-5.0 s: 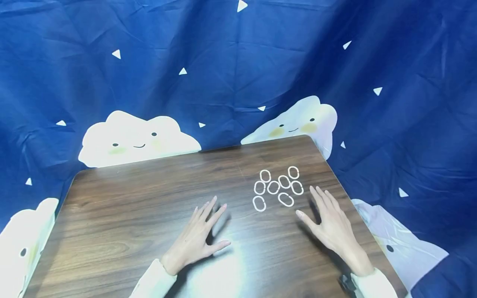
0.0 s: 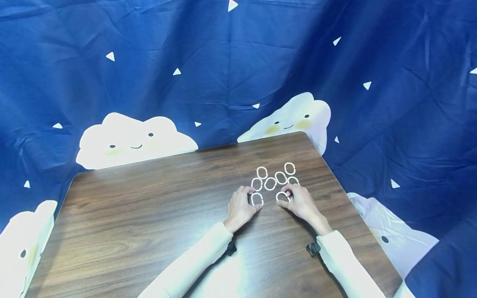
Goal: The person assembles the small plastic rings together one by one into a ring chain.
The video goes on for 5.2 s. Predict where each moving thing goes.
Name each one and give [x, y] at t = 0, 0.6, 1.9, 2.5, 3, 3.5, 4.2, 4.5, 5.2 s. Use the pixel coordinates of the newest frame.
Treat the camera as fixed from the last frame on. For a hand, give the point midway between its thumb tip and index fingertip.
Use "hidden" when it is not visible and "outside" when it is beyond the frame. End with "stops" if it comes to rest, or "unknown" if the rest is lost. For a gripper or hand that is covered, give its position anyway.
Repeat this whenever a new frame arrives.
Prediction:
white plastic ring: [257, 199] [258, 201] [255, 203] [255, 205] [253, 207] [252, 209] [254, 213] [256, 216] [258, 218]
white plastic ring: [282, 198] [284, 199] [282, 202] [279, 203] [277, 202] [273, 202] [269, 206] [267, 208] [265, 212]
left hand: [264, 198] [264, 201] [259, 198] [257, 200] [256, 202] [255, 205] [257, 208] [258, 211] [259, 213]
right hand: [285, 197] [287, 199] [287, 195] [287, 196] [286, 196] [283, 196] [279, 201] [278, 202] [274, 208]

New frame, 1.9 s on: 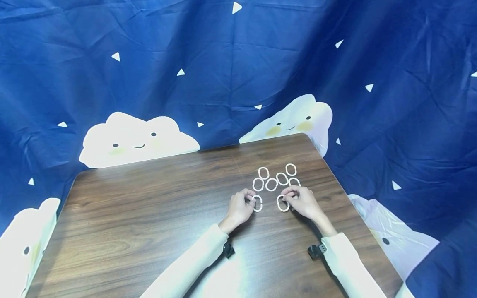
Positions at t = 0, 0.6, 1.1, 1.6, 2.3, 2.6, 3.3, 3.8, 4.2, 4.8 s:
white plastic ring: [256, 204] [256, 205] [254, 207] [254, 209] [256, 213] [257, 215] [260, 218] stops
white plastic ring: [283, 203] [280, 203] [279, 202] [275, 202] [270, 206] [268, 208] [266, 212] stops
left hand: [260, 198] [259, 200] [257, 202] [257, 205] [258, 209] [260, 211] [261, 213] stops
right hand: [289, 196] [288, 197] [287, 196] [284, 197] [280, 201] [279, 203] [276, 208] stops

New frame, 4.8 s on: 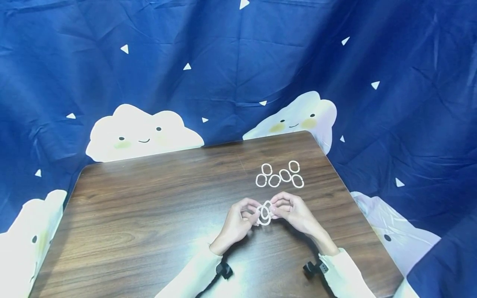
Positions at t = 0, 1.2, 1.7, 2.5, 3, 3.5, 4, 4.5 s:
white plastic ring: [264, 215] [261, 226] [261, 231] [260, 230] [263, 228] [263, 227] [261, 225] [259, 224]
left hand: [266, 211] [265, 220] [264, 221] [266, 213] [265, 212] [263, 211] stops
right hand: [276, 206] [276, 208] [273, 212] [273, 211] [277, 204] [288, 195] [297, 190] [300, 183]

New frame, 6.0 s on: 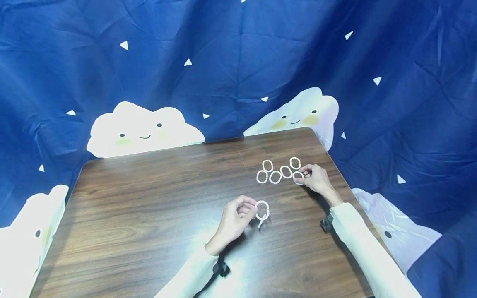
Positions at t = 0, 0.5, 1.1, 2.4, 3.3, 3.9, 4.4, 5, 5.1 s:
white plastic ring: [299, 178] [299, 180] [299, 183] [289, 184] [283, 189] [279, 193] [275, 197] [271, 200] [271, 200]
right hand: [303, 176] [302, 176] [305, 177] [300, 180] [292, 185] [289, 189] [285, 192] [281, 195] [281, 195]

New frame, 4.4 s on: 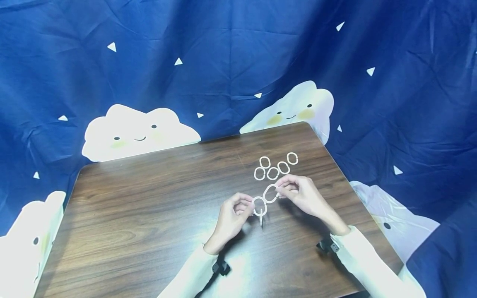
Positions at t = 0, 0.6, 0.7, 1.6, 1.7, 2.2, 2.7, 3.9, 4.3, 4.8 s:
white plastic ring: [261, 217] [261, 217] [261, 217] [263, 217] [263, 219] [262, 218] [260, 221] [257, 224] [258, 228] [262, 226]
white plastic ring: [259, 206] [261, 206] [261, 206] [262, 207] [262, 207] [262, 208] [262, 211] [258, 217] [259, 222] [264, 221]
white plastic ring: [271, 194] [268, 197] [268, 197] [265, 201] [265, 202] [262, 200] [261, 199] [258, 206] [258, 211] [262, 211]
right hand: [281, 189] [278, 192] [278, 192] [274, 197] [274, 197] [273, 195] [272, 194] [268, 201] [269, 206] [271, 205]

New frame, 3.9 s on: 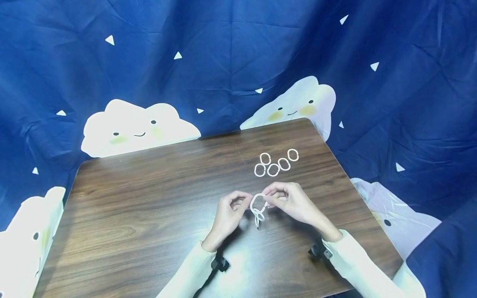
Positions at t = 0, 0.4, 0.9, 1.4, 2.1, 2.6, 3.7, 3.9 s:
right hand: [269, 198] [270, 203] [272, 202] [272, 201] [282, 181] [291, 169] [300, 155] [300, 154]

